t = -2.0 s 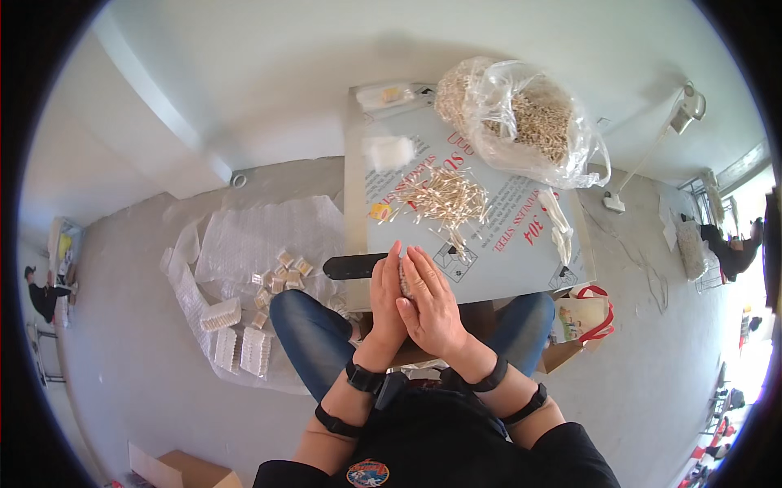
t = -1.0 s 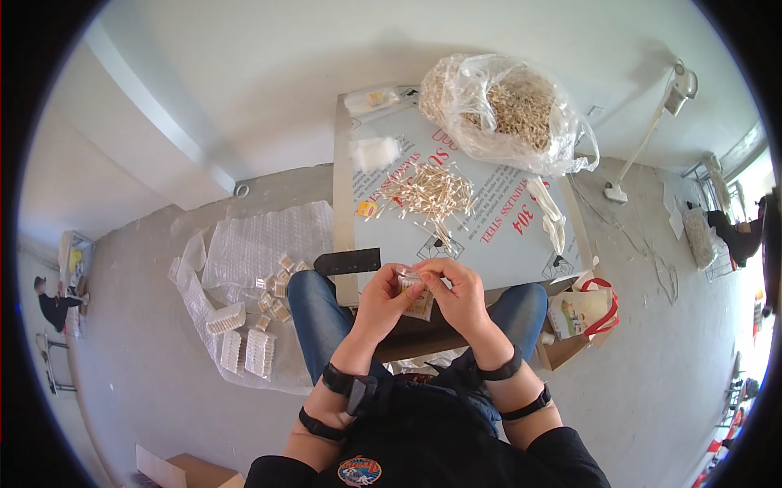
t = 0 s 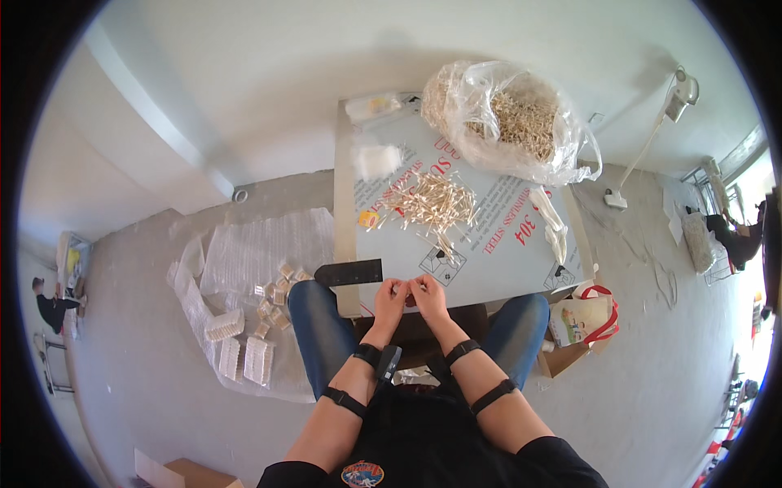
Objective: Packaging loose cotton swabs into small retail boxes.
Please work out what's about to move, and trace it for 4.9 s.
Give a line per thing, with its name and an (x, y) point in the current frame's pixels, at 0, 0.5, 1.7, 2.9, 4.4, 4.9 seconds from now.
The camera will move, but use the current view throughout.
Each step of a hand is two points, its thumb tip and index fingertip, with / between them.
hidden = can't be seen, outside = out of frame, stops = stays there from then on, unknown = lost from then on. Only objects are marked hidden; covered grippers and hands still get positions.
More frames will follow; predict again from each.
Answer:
clear packet of cotton swabs with yellow label: (408, 296) (405, 294) (416, 334) (419, 330) (416, 322) (419, 321)
left hand: (404, 279)/(401, 282) (396, 282)/(400, 284) (406, 325)/(405, 325) (410, 329)/(409, 325) (405, 323)/(399, 320) (412, 323)/(407, 317)
right hand: (409, 279)/(410, 285) (407, 279)/(408, 286) (434, 328)/(436, 327) (426, 329)/(431, 325) (426, 326)/(434, 320) (425, 320)/(429, 315)

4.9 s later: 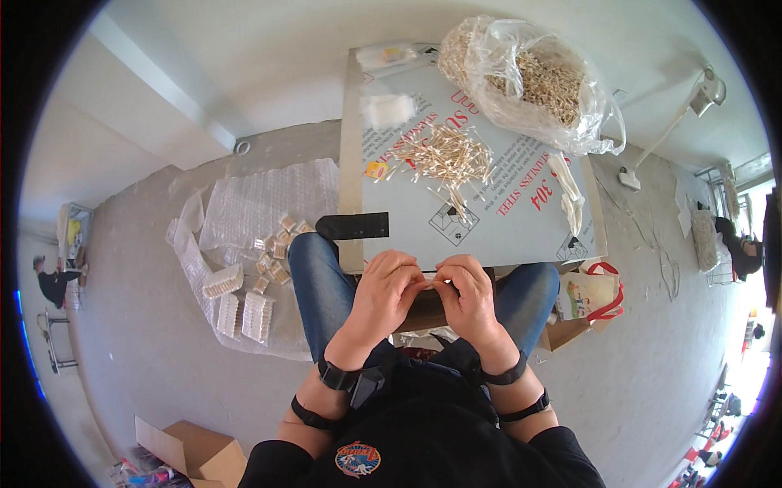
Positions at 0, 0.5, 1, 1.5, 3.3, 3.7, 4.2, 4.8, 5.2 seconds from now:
clear packet of cotton swabs with yellow label: (428, 284) (431, 289) (427, 286) hidden (405, 270) (409, 269) (417, 268) (408, 262) (402, 253)
left hand: (420, 285)/(416, 279) (410, 286)/(401, 281) (437, 305)/(434, 279) (423, 319)/(426, 301) (394, 258)/(398, 256) (406, 248)/(414, 244) (404, 270)/(407, 262) (397, 266)/(391, 251) (408, 259)/(403, 242)
right hand: (434, 283)/(439, 278) (443, 277)/(450, 276) (450, 264)/(451, 268) (405, 303)/(418, 297) (399, 247)/(414, 257) (404, 239)/(417, 252) (440, 224)/(436, 238) (426, 246)/(422, 251) (406, 264)/(407, 250)

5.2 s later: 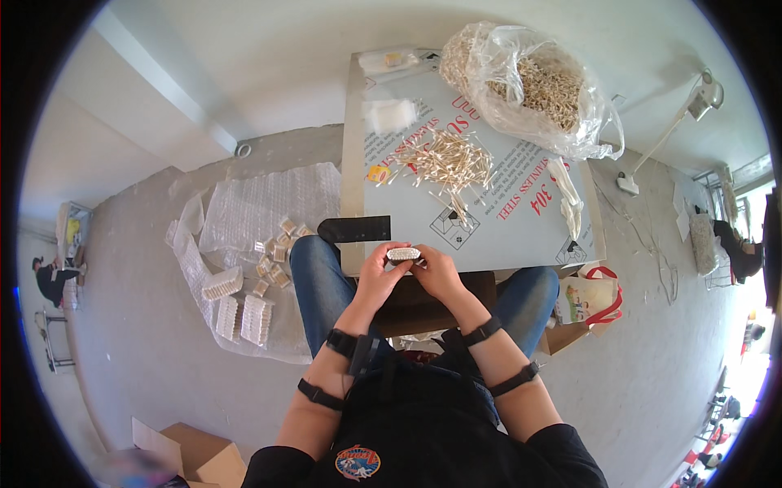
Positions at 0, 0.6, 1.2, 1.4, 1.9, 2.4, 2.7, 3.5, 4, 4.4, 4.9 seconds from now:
clear packet of cotton swabs with yellow label: (403, 256) (407, 257) (410, 270) (413, 270) (408, 280) (405, 291) (418, 291) (415, 301) (421, 276) (411, 290) (411, 304)
left hand: (409, 262)/(405, 246) (406, 266)/(395, 235) (405, 276)/(402, 263) (407, 277)/(401, 265) (406, 280)/(402, 274) (414, 293)/(407, 283) (418, 298)/(412, 283) (425, 308)/(421, 290) (410, 302)/(431, 291) (416, 302)/(411, 275) (419, 309)/(422, 289)
right hand: (407, 267)/(408, 254) (409, 259)/(409, 245) (409, 282)/(410, 276) (414, 278)/(411, 272) (414, 288)/(416, 272) (409, 294)/(413, 274) (417, 299)/(417, 276) (418, 302)/(411, 284) (427, 275)/(424, 247) (416, 298)/(415, 278) (418, 303)/(412, 282)

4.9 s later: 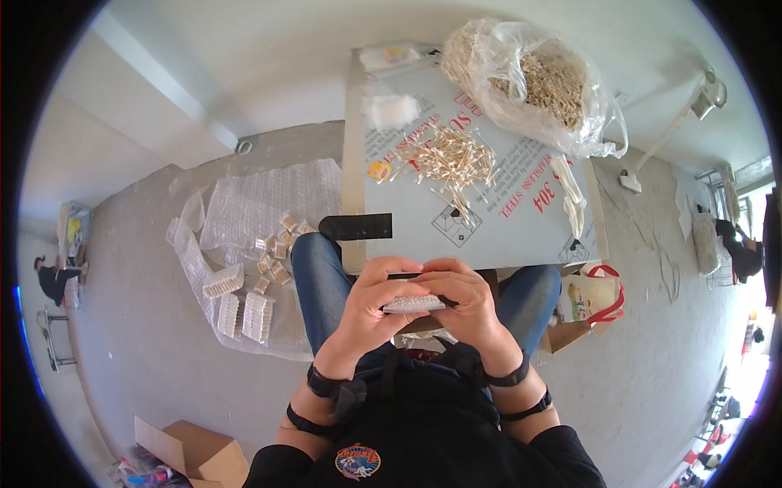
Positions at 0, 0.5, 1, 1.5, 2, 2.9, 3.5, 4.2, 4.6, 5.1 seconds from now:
clear packet of cotton swabs with yellow label: (413, 304) (251, 255) hidden hidden hidden hidden hidden hidden hidden hidden
small empty clear plastic bag: hidden hidden hidden (389, 115) (382, 119) (403, 286) (397, 285) (403, 279) (417, 278) (411, 283)
left hand: (420, 309)/(423, 290) (247, 269)/(251, 266) (371, 209)/(372, 212) (407, 150)/(399, 127) (389, 143)/(378, 129) (400, 276)/(399, 273) (393, 273)/(400, 280) (409, 288)/(407, 288) (414, 289)/(410, 288) (413, 289)/(410, 254)
right hand: (419, 303)/(414, 282) (446, 279)/(445, 268) (430, 232)/(433, 217) (425, 241)/(428, 221) (423, 241)/(426, 221) (413, 275)/(409, 273) (413, 295)/(401, 270) (418, 291)/(413, 276) (430, 286)/(427, 280) (420, 280)/(410, 268)

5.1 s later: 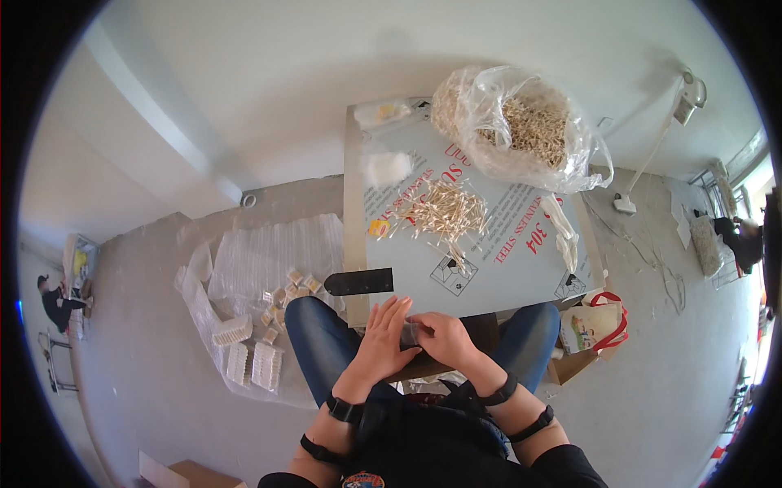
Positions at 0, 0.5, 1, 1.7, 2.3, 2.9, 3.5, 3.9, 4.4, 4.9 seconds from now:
small empty clear plastic bag: (411, 333) (392, 330) (322, 290) (331, 288) (334, 283) (341, 284) stops
left hand: (414, 338)/(408, 307) (397, 331)/(391, 313) (330, 302)/(321, 284) (326, 295)/(331, 280) (347, 295)/(356, 262) (372, 297)/(364, 269) (400, 307)/(396, 285) (397, 320)/(393, 298) unknown
right hand: (419, 330)/(409, 319) (396, 330)/(389, 322) (430, 289)/(430, 272) (428, 292)/(427, 275) (426, 291)/(425, 275) (425, 291)/(424, 274) (426, 294)/(425, 278) (429, 307)/(422, 289) (435, 313)/(425, 296) (432, 296)/(426, 284)

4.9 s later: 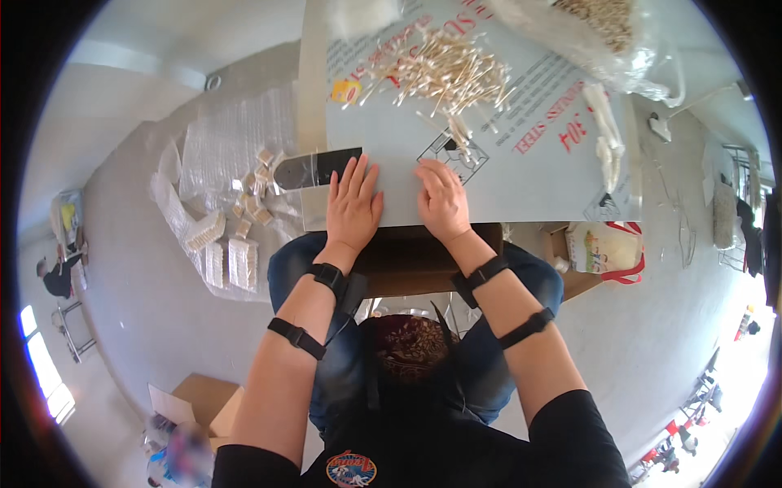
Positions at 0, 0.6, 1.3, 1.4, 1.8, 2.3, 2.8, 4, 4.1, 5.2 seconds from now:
stool with dark red patterned seat: (409, 344) (410, 350) (417, 403) (420, 405) (416, 375) (410, 378) stops
small bunch of cotton swabs: hidden hidden hidden hidden hidden (457, 131) (451, 126) (416, 168) stops
left hand: (377, 196)/(374, 167) (400, 324)/(393, 309) (404, 393)/(404, 383) (407, 399)/(407, 392) (401, 363)/(404, 355) (384, 234)/(387, 237) (389, 162)/(392, 153) (375, 152)/(389, 132) (375, 155)/(389, 135) (403, 160)/(399, 150)
right hand: (426, 187)/(417, 170) (402, 324)/(408, 308) (416, 395)/(409, 387) (420, 402)/(413, 394) (400, 362)/(408, 359) (445, 222)/(448, 215) (454, 150)/(457, 124) (466, 130)/(459, 118) (463, 132)/(458, 122) (452, 149)/(452, 131)

